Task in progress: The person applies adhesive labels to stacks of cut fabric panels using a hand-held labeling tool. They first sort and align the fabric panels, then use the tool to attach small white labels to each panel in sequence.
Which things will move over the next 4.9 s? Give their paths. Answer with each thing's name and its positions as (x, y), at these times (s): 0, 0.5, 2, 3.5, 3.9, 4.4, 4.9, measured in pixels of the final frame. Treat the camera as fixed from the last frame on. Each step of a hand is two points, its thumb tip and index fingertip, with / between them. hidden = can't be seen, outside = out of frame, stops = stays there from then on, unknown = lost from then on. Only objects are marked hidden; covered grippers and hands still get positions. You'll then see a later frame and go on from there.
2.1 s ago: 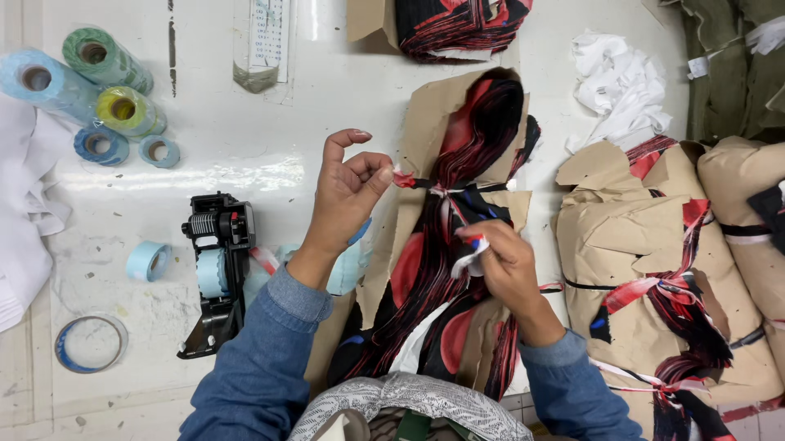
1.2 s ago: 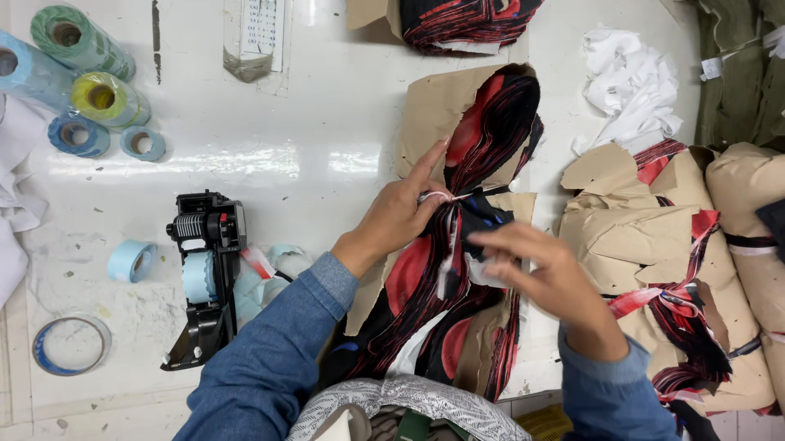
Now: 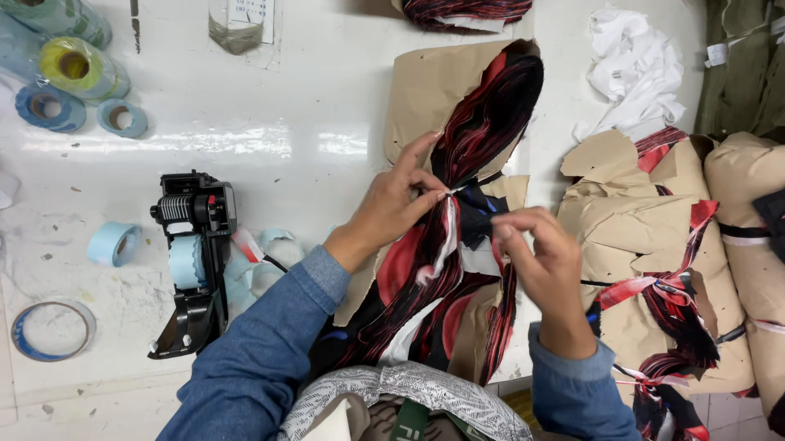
left hand: (442, 201)/(439, 140) (445, 203)/(443, 155) (432, 197)/(426, 169) (436, 194)/(419, 173) (431, 193)/(417, 172) (434, 197)/(422, 177) (426, 191)/(417, 172)
right hand: (499, 235)/(494, 230) (456, 202)/(457, 201) (446, 198)/(451, 197) (447, 198)/(447, 195) (467, 186)/(464, 186) (448, 200)/(442, 202) (543, 207)/(538, 190)

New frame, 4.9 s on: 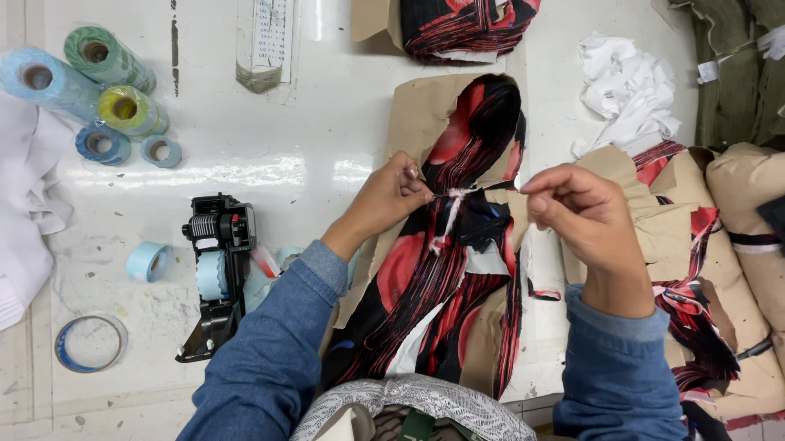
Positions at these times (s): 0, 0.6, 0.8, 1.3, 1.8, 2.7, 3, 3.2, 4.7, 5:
thin fabric tie strip: (456, 192) (461, 205) (473, 210) (463, 202) (469, 194) (464, 201) (462, 188) (458, 194) (462, 191) (467, 196)
left hand: (429, 204)/(419, 186) (442, 202)/(439, 175) (468, 222)/(490, 183) (461, 208)/(454, 172) (465, 206)/(456, 184) (466, 213)/(456, 193) (448, 200)/(438, 182) (456, 204)/(444, 187) (437, 184)/(444, 155) (470, 201)/(496, 160)
right hand: (533, 211)/(528, 195) (482, 214)/(481, 210) (489, 223)/(487, 223) (486, 219)/(485, 207) (495, 189)/(493, 197) (480, 208)/(480, 210) (510, 201)/(510, 201) (474, 205)/(473, 203) stops

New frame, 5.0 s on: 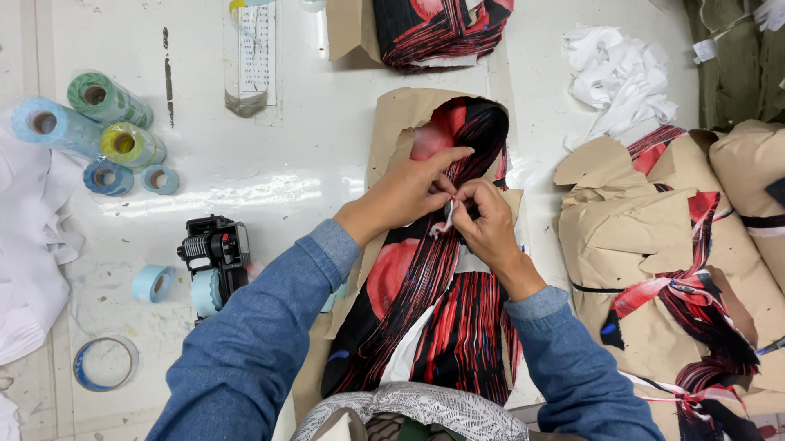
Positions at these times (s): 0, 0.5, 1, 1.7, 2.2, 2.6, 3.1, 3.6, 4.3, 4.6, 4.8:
red and black fabric stack with brown paper: (434, 251) (434, 251) (434, 251) (434, 251) (434, 251) (434, 251) (432, 253) (380, 261) (389, 261) (395, 270) (389, 269)
thin fabric tie strip: (453, 200) (446, 198) (452, 204) (438, 200) (440, 201) (438, 192) (446, 194) stops
left hand: (447, 205)/(469, 161) (444, 208)/(451, 172) (442, 212)/(446, 173) (436, 203)/(430, 177) (429, 198)/(424, 178) (421, 197)/(422, 181) (262, 166)/(166, 114) (205, 350)/(106, 326) (411, 372)/(411, 322) (410, 353)/(398, 302) (409, 372)/(417, 310)
right hand: (458, 205)/(459, 206) (453, 206)/(452, 202) (473, 198)/(470, 199) (447, 204)/(445, 204) (458, 198)/(455, 195) (561, 266)/(556, 257) (465, 175)/(475, 179) (287, 270)/(284, 224) (516, 328)/(517, 306) (503, 384)/(521, 353) (477, 380)/(516, 339)

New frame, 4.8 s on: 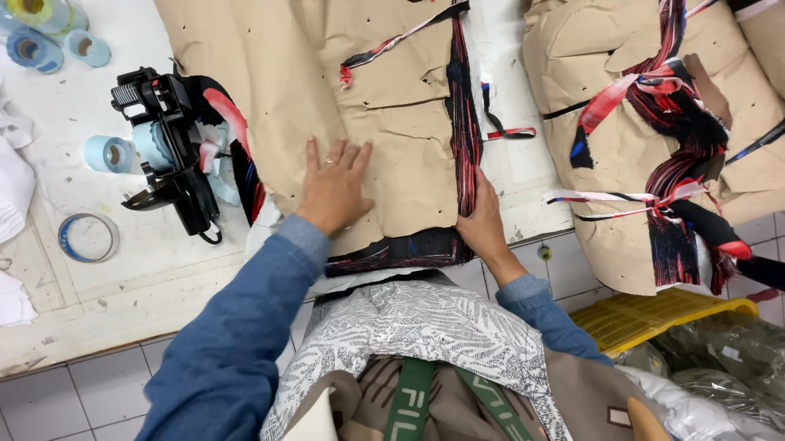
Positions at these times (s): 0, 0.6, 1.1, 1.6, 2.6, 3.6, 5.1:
red and black fabric stack with brown paper: (350, 129) (334, 133) (337, 108) (333, 113) (297, 98) (352, 111) (343, 118)
black hand-held labeling tool: (166, 149) (127, 140) (123, 155) stops
small white paper tag: hidden hidden hidden hidden (336, 131) (496, 60) (500, 66)
left hand: (372, 211)/(372, 149) (171, 192)/(80, 174) (372, 201)/(350, 150) (384, 210)/(368, 167) (186, 151)/(151, 158) (370, 193)/(351, 150) (410, 253)/(393, 202)
right hand: (441, 213)/(480, 173) (454, 217)/(495, 187) (457, 212)/(496, 188) (428, 224)/(452, 217) outside (488, 79)/(506, 39) (458, 214)/(461, 199)

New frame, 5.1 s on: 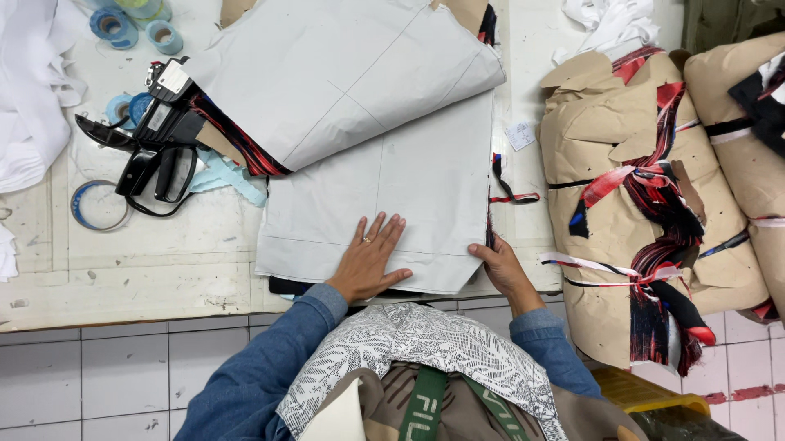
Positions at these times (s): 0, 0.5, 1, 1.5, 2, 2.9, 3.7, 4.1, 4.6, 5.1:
red and black fabric stack with brown paper: (374, 147) (349, 135) (364, 134) stops
black hand-held labeling tool: (159, 132) (159, 132) (159, 132) (159, 132) (171, 133) (205, 203) (198, 194) stops
small blue tape piece: hidden hidden hidden hidden hidden (195, 258) (399, 319) (433, 291) (429, 289) (395, 317)
left hand: (415, 280)/(407, 230) (333, 270)/(284, 245) (395, 238)/(395, 193) (197, 245)/(196, 245) (96, 285)/(104, 292) (60, 233)/(87, 217) (322, 317)/(341, 298) (420, 362)/(439, 342) (421, 392)/(434, 350) (399, 383)/(393, 364)
right hand: (464, 252)/(468, 240) (353, 206)/(366, 166) (455, 204)/(456, 203) (321, 213)/(315, 203) (126, 176)/(171, 158) (209, 265)/(240, 196) (389, 380)/(390, 374) (445, 343)/(445, 327) (435, 348)/(431, 350) (401, 382)/(402, 381)

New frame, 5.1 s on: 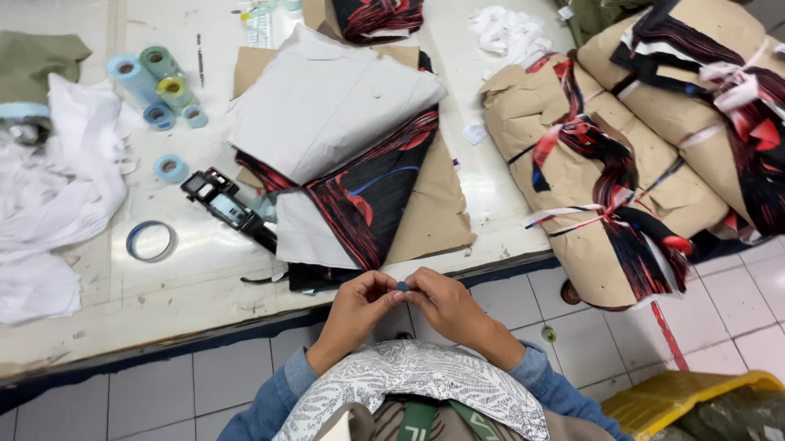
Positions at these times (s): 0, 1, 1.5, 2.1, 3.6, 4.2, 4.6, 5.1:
small blue tape piece: (402, 287) (165, 268) (184, 266) (207, 263) stops
small reddish-brown pick: hidden hidden hidden hidden (369, 342) (390, 232) (439, 178) (445, 168)
left hand: (406, 301)/(400, 292) (156, 289)/(159, 274) (151, 247)/(153, 245) (137, 265)/(134, 243) (357, 357)/(362, 352) (386, 242)/(383, 220) (436, 187)/(437, 189) (435, 170)/(429, 156)
right hand: (408, 299)/(409, 300) (391, 363)/(413, 367) (398, 376)/(398, 373) unknown

